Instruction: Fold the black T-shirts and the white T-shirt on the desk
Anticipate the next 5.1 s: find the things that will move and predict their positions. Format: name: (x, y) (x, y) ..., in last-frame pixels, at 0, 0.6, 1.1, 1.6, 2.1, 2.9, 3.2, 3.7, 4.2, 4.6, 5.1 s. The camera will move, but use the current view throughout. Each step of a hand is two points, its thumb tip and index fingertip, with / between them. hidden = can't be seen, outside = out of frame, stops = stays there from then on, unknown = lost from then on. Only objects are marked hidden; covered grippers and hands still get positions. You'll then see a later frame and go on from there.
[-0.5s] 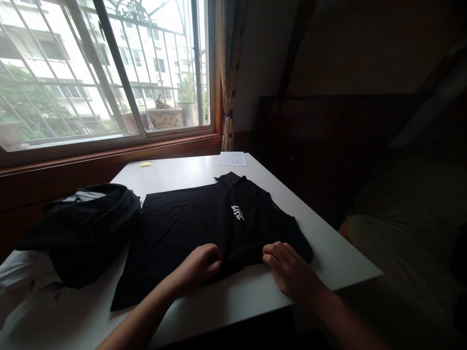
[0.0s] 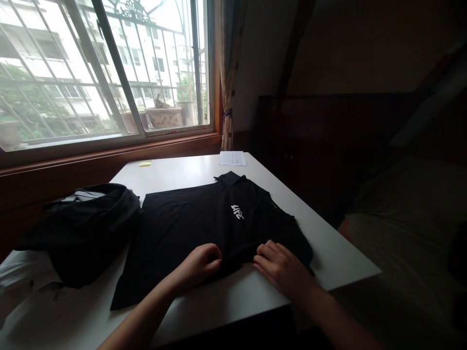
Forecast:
left hand: (220, 262)/(221, 263) (220, 262)/(221, 264) (226, 272)/(226, 267) (228, 279)/(227, 283) (224, 287)/(221, 294) (242, 291)/(257, 276) (243, 294)/(258, 279) (242, 291)/(257, 279) (242, 290)/(257, 280) (238, 286)/(253, 282) (231, 284)/(239, 284)
right hand: (257, 262)/(256, 263) (263, 261)/(261, 263) (269, 267)/(264, 269) (275, 269)/(263, 269) (289, 273)/(280, 276) (312, 264)/(296, 252) (300, 282)/(291, 279) (307, 267)/(298, 263) (301, 276)/(288, 274) (300, 290)/(295, 293) (283, 294)/(283, 289)

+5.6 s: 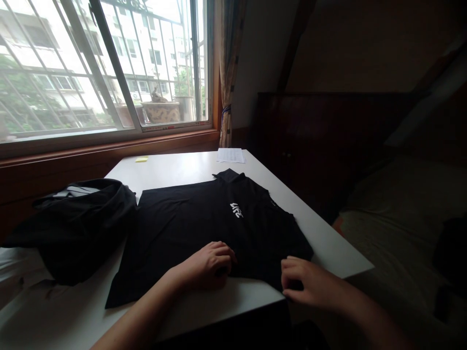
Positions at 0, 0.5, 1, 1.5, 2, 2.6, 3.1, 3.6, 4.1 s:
left hand: (225, 277)/(230, 279) (226, 263)/(233, 244) (177, 265)/(189, 244) (165, 259)/(177, 248) (167, 287)/(169, 295) (164, 279)/(169, 283) (165, 265)/(172, 242) (162, 268)/(169, 245) (159, 279)/(166, 254)
right hand: (288, 289)/(290, 295) (243, 264)/(236, 240) (251, 281)/(241, 249) (243, 266)/(236, 249) (250, 279)/(249, 284) (241, 264)/(228, 262) (216, 281)/(208, 253) (257, 238)/(257, 221) (275, 231)/(274, 219)

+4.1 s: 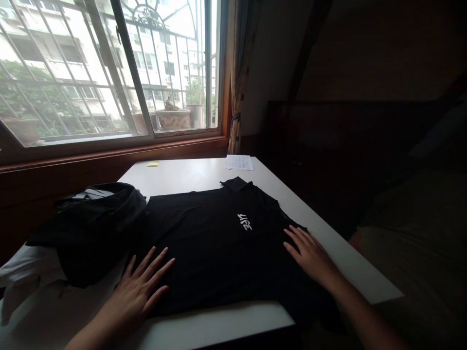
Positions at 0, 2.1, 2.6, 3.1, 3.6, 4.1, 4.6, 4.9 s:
black T-shirt with white LIFE print: (217, 246) (230, 250) (230, 258) (227, 257) (227, 255) (226, 254) (223, 251) (221, 252)
left hand: (165, 288)/(174, 262) (147, 251)/(155, 236) unknown
right hand: (287, 245)/(285, 231) (309, 214)/(305, 209) (268, 196)/(264, 195) (246, 208)/(242, 200) (265, 219)/(263, 210) (262, 212)/(257, 205) (247, 205)/(245, 200) (229, 203)/(228, 197)

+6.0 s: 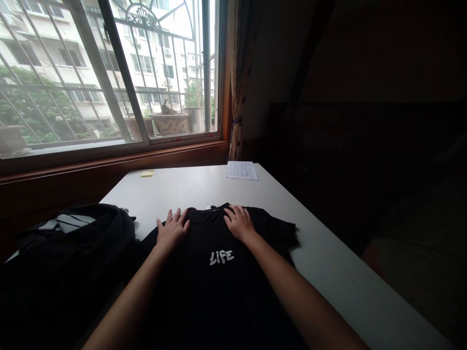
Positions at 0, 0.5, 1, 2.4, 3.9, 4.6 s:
left hand: (189, 221)/(187, 210) (187, 220)/(184, 209) (199, 226)/(203, 216) (303, 299)/(304, 273) (240, 231)/(242, 221) (252, 215)/(249, 207)
right hand: (226, 217)/(225, 209) (284, 221)/(283, 217) (284, 230)/(288, 222) (279, 229)/(271, 217) (291, 259)/(286, 253) (282, 249)/(286, 251)

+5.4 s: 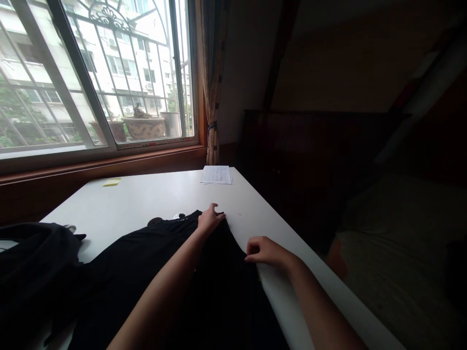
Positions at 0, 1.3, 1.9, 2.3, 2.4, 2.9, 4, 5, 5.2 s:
left hand: (224, 216)/(219, 207) (224, 226)/(226, 215) (232, 242)/(235, 229) (229, 229)/(227, 215) (229, 226)/(227, 214) (234, 237)/(233, 222) (219, 219)/(218, 207) (227, 227)/(227, 215) (227, 226)/(226, 215)

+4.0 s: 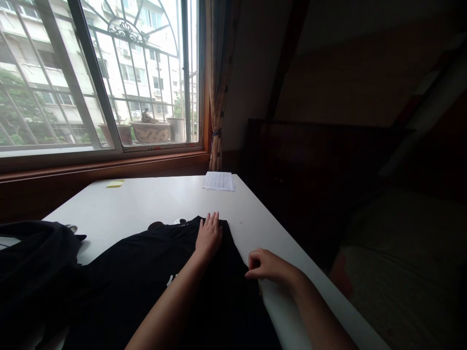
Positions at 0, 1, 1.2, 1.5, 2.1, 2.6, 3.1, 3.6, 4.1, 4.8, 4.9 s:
black T-shirt with white LIFE print: (185, 299) (183, 301) (183, 302) (184, 302) (185, 294) (184, 288) (184, 287) (184, 287) (184, 289) (184, 284) (184, 285)
left hand: (220, 227)/(219, 214) (228, 235)/(229, 223) (228, 234)/(228, 223) (229, 232)/(226, 221) (229, 230)/(225, 219) (229, 230)/(225, 219) (229, 229)/(225, 219) (229, 230)/(226, 218) (232, 250)/(239, 236) unknown
right hand: (247, 277)/(252, 273) (247, 277)/(251, 273) (249, 277)/(252, 274) (249, 277)/(252, 274) (245, 263)/(250, 267) (239, 266)/(233, 251) (244, 265)/(248, 263) (245, 271)/(251, 267) stops

